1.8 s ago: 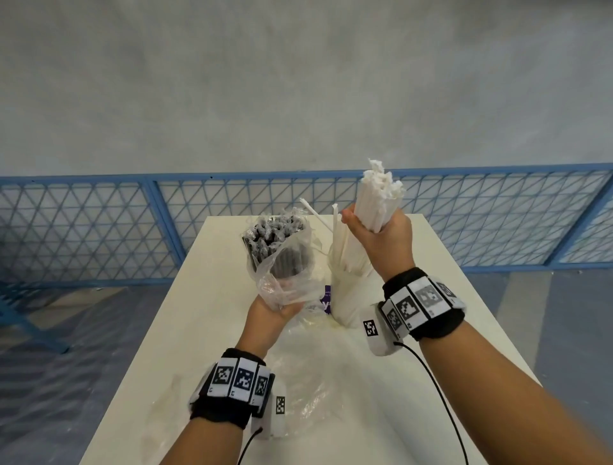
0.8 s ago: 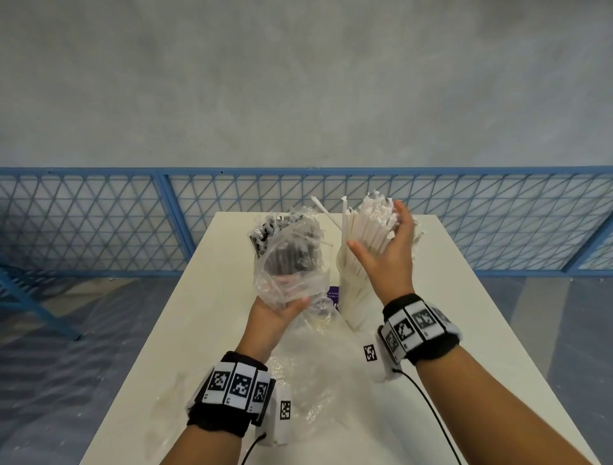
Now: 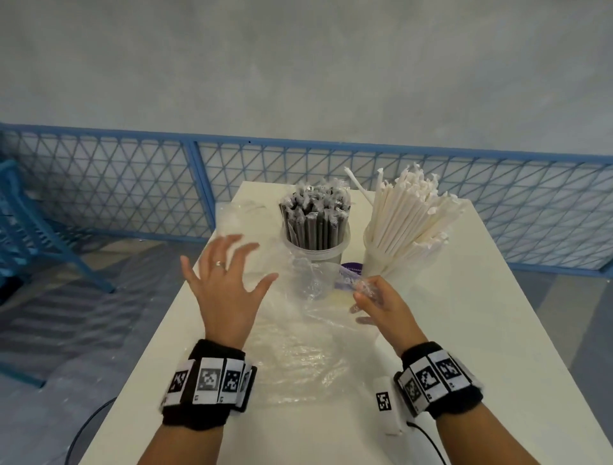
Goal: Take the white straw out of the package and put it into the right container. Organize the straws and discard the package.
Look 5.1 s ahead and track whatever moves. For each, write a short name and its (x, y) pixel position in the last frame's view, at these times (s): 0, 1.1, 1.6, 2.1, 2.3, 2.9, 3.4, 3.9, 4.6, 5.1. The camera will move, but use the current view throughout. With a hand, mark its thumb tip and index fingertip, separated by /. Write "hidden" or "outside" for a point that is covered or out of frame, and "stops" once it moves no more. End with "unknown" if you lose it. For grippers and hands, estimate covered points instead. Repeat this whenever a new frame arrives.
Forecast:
bundle of white wrapped straws: (407, 219) (407, 219) (407, 219) (407, 219) (407, 219) (407, 219) (412, 213) (419, 206) (419, 210) (400, 220)
clear plastic straw package: (292, 268) (288, 337) (260, 354) (275, 347) (284, 351) (329, 361) stops
left hand: (277, 270)/(250, 244) (202, 282)/(203, 296) (214, 311)/(208, 306) (297, 379)/(289, 336) (296, 381)/(284, 332) (332, 310)/(317, 283) (414, 252)/(376, 204) (405, 248)/(401, 193) (422, 239)/(421, 173) (417, 245)/(387, 188)
right hand: (354, 293)/(356, 288) (365, 293)/(361, 292) (290, 365)/(299, 327) (289, 387)/(294, 346) (304, 397)/(312, 346) (347, 334)/(361, 303) (403, 248)/(437, 215) (401, 234)/(432, 207) (400, 223)/(437, 184) (388, 254)/(404, 202)

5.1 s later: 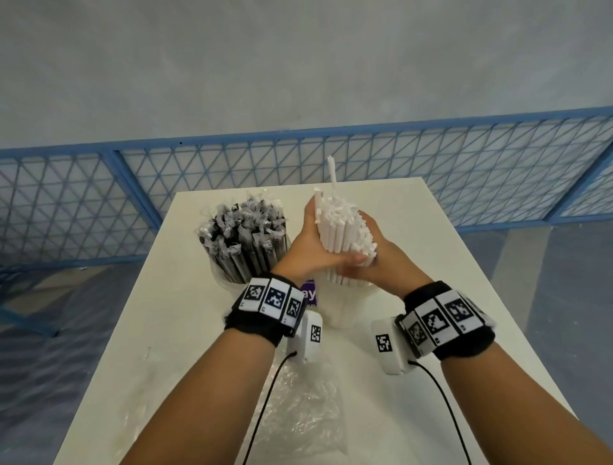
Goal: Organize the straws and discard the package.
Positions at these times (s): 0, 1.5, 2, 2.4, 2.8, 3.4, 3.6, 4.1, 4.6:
clear plastic straw package: (299, 410) (299, 410) (299, 410) (299, 410) (299, 410) (237, 406) (208, 370) (190, 383) (170, 396)
left hand: (365, 261)/(324, 195) (353, 250)/(314, 196) (357, 230)/(318, 188) (309, 324)/(296, 283) (257, 392)/(247, 333) (236, 383)/(244, 366) (194, 336)/(129, 298) (176, 373)/(179, 355) (146, 406)/(156, 377)
right hand: (334, 275)/(344, 210) (331, 268)/(365, 196) (335, 237)/(362, 186) (337, 275)/(362, 245) (288, 383)/(291, 333) (253, 377)/(255, 360) (250, 359)/(249, 361) (229, 361)/(237, 349) (235, 371)/(214, 359)

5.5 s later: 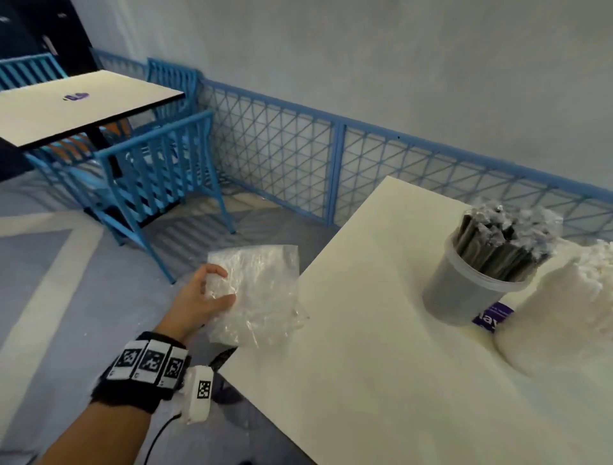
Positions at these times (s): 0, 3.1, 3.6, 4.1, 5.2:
bundle of white wrapped straws: (586, 288) (586, 288) (586, 288) (586, 288) (603, 228)
clear container for white straws: (546, 334) (546, 334) (546, 334) (546, 334) (553, 280)
container of black wrapped straws: (481, 270) (481, 270) (481, 270) (481, 270) (487, 233)

